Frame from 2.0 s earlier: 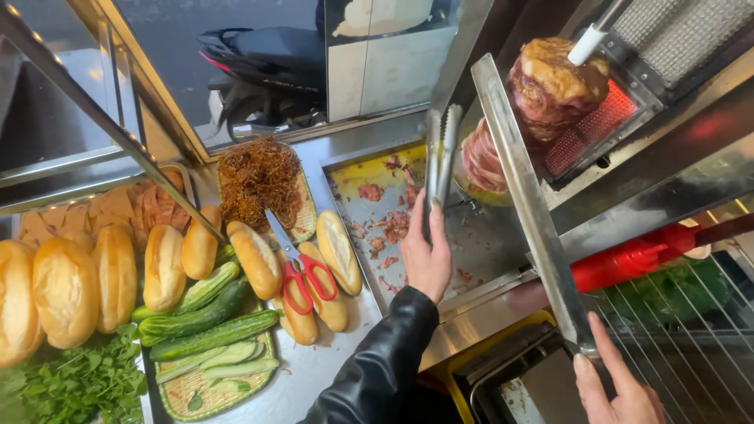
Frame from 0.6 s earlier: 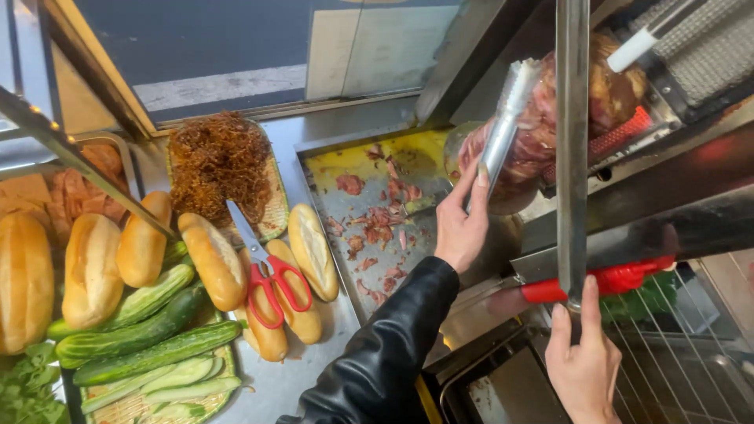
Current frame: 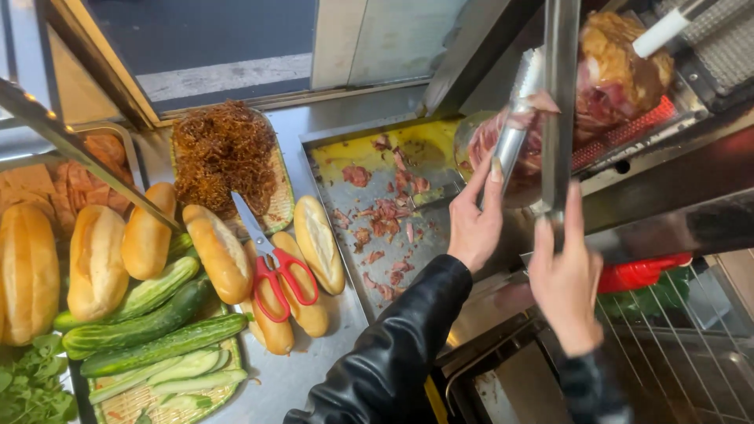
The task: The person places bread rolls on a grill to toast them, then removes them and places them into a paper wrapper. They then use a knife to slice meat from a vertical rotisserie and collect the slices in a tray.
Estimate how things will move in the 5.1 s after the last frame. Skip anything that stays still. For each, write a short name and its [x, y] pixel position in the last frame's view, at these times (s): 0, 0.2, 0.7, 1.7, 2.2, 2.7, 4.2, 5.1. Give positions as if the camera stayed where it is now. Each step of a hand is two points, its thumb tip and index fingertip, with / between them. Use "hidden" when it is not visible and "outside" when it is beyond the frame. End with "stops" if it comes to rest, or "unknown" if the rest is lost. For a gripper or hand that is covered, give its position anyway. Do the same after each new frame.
long steel carving knife: [558, 100] [559, 130] [539, 147] [513, 178] [503, 190] [530, 268] [619, 66] [571, 142]
metal tongs: [514, 121] [493, 156] [493, 161] [449, 178] [448, 180] [454, 186] [535, 110] [502, 145]
left hand: [498, 177]/[496, 152] [479, 200]/[477, 178] [481, 202]/[480, 182] [442, 220]/[435, 196] [444, 222]/[438, 201] [445, 222]/[438, 200] [515, 166]/[505, 144] [487, 195]/[484, 170]
right hand: [544, 226]/[578, 184] [541, 259]/[572, 218] [528, 275]/[559, 237] [521, 301]/[543, 257] [527, 313]/[544, 264] [560, 390]/[575, 333] [586, 191]/[633, 140] [547, 282]/[584, 246]

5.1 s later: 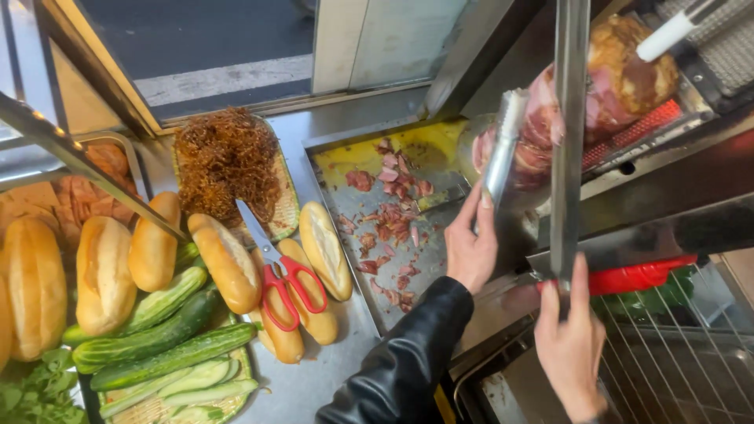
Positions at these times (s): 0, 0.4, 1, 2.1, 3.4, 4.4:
long steel carving knife: [568, 147] [560, 168] [520, 109] [511, 200] [532, 288] [497, 300]
metal tongs: [501, 153] [508, 158] [487, 177] [452, 199] [435, 213] [400, 246]
left hand: [488, 203]/[483, 178] [489, 204]/[487, 184] [475, 219]/[468, 198] [444, 235]/[438, 216] [424, 254]/[415, 228] [392, 283]/[385, 277]
right hand: [551, 286]/[585, 250] [541, 304]/[572, 268] [518, 230]/[544, 189] [536, 325]/[552, 278] outside/[596, 364] [561, 421]/[554, 372]

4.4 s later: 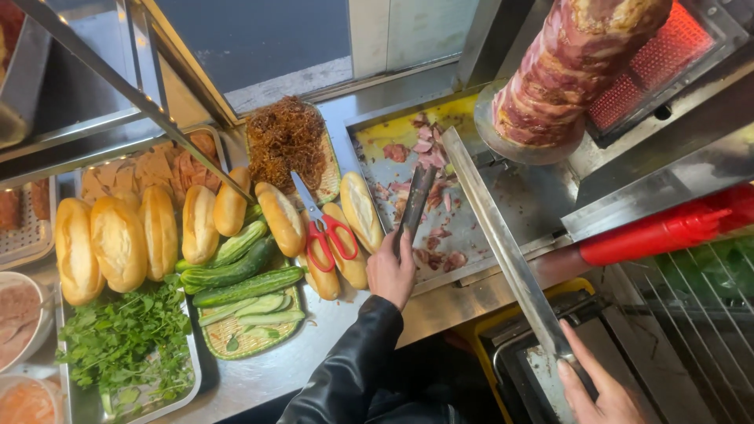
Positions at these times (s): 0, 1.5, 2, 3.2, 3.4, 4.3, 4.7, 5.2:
long steel carving knife: [509, 253] [574, 74] [558, 78] [516, 97] [508, 89] [555, 212] [572, 253] [588, 136]
metal tongs: [416, 203] [511, 77] [508, 93] [479, 151] [469, 147] [464, 156] [460, 161] [490, 138]
left hand: [406, 235]/[404, 232] [496, 125]/[499, 112] [497, 139]/[500, 120] [469, 189]/[468, 173] [461, 190]/[457, 173] [459, 190]/[456, 174] [453, 195]/[449, 176] [469, 182]/[465, 164]
right hand: [565, 366]/[565, 323] [559, 213]/[597, 176] [550, 207]/[580, 167] [531, 189]/[550, 146] [521, 182]/[538, 140] [605, 341]/[628, 289] [645, 400]/[658, 338] [604, 307]/[637, 260]

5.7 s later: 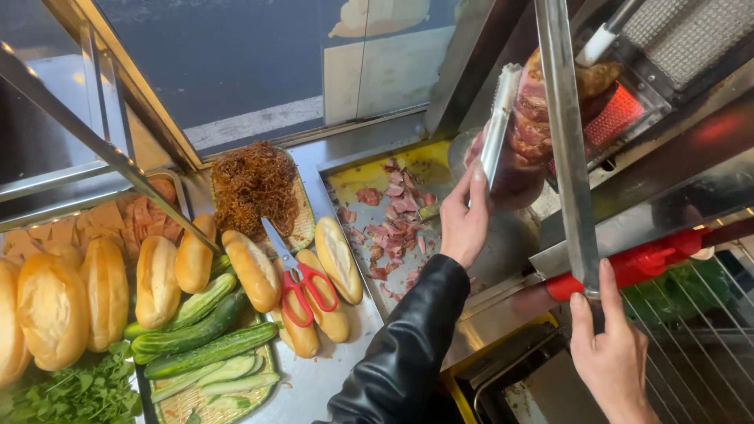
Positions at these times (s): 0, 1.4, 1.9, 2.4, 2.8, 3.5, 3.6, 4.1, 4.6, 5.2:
long steel carving knife: [569, 153] [547, 130] [525, 148] [518, 155] [498, 150] [489, 154] [497, 186] [514, 231] [529, 280] [597, 137]
metal tongs: [496, 127] [477, 164] [475, 167] [464, 176] [465, 188] [442, 193] [438, 190] [440, 191] [427, 203] [475, 178]
left hand: [480, 176]/[478, 159] [467, 204]/[465, 187] [463, 205]/[463, 186] [457, 212]/[456, 195] [457, 222]/[455, 204] [436, 230]/[431, 213] [434, 227]/[430, 211] [433, 223]/[429, 208] [418, 239]/[411, 218] [459, 215]/[453, 194]
right hand: [577, 300]/[606, 258] [547, 248]/[576, 211] [523, 265]/[552, 227] [517, 264]/[542, 232] [504, 244]/[522, 204] [510, 253]/[528, 212] [526, 306]/[548, 264] [553, 335]/[563, 282] [604, 414]/[604, 355] [600, 299]/[631, 253]

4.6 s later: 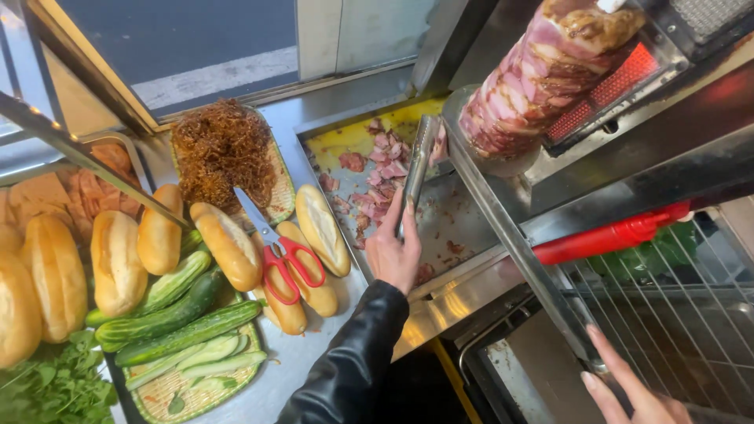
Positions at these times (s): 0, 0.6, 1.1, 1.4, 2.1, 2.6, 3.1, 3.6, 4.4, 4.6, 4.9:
long steel carving knife: [521, 247] [606, 94] [583, 29] [557, 95] [551, 85] [528, 118] [500, 93] [491, 112] [508, 192] [526, 228] [488, 210]
metal tongs: [417, 168] [471, 140] [502, 88] [502, 87] [499, 90] [471, 137] [458, 151] [438, 156] [437, 159] [436, 151] [394, 196]
left hand: [407, 208]/[399, 184] [453, 182]/[446, 158] [485, 138]/[481, 123] [484, 133]/[482, 117] [480, 140]/[478, 126] [460, 177]/[459, 160] [444, 192]/[443, 178] [434, 198]/[429, 183] [429, 200]/[425, 184] [424, 197]/[416, 181] [385, 221]/[386, 224]
right hand: [590, 375]/[593, 320] [595, 267]/[628, 220] [564, 164]/[605, 112] [550, 234]/[580, 193] [539, 223]/[574, 181] [522, 251]/[549, 212] [501, 199]/[524, 155] [498, 207]/[520, 166] [559, 320]/[575, 268] [574, 355]/[587, 302] [538, 343]/[547, 292]

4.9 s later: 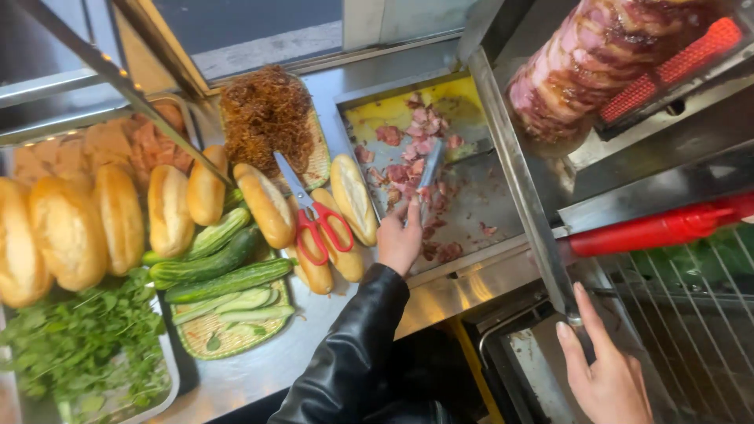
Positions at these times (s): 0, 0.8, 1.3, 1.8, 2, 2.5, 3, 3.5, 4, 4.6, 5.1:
long steel carving knife: [524, 194] [532, 144] [648, 53] [631, 41] [623, 14] [600, 45] [579, 105] [553, 90] [535, 62] [524, 92] [540, 161]
metal tongs: [428, 173] [449, 150] [537, 67] [547, 58] [546, 64] [529, 73] [530, 89] [504, 123] [497, 124] [474, 128] [474, 119]
left hand: [416, 197]/[417, 202] [439, 183]/[429, 173] [512, 123]/[506, 109] [523, 116]/[524, 98] [524, 119]/[526, 102] [508, 131]/[513, 114] [507, 139]/[509, 124] [493, 164]/[493, 149] [479, 171]/[478, 157] [466, 167]/[464, 153] [465, 157]/[465, 144]
right hand: [564, 333]/[580, 284] [565, 302]/[585, 256] [614, 222]/[661, 175] [594, 198]/[639, 153] [599, 128]/[648, 74] [574, 167]/[614, 120] [559, 240]/[590, 206] [542, 215]/[568, 177] [540, 179]/[567, 135] [548, 210]/[570, 165] [580, 284]/[607, 235]

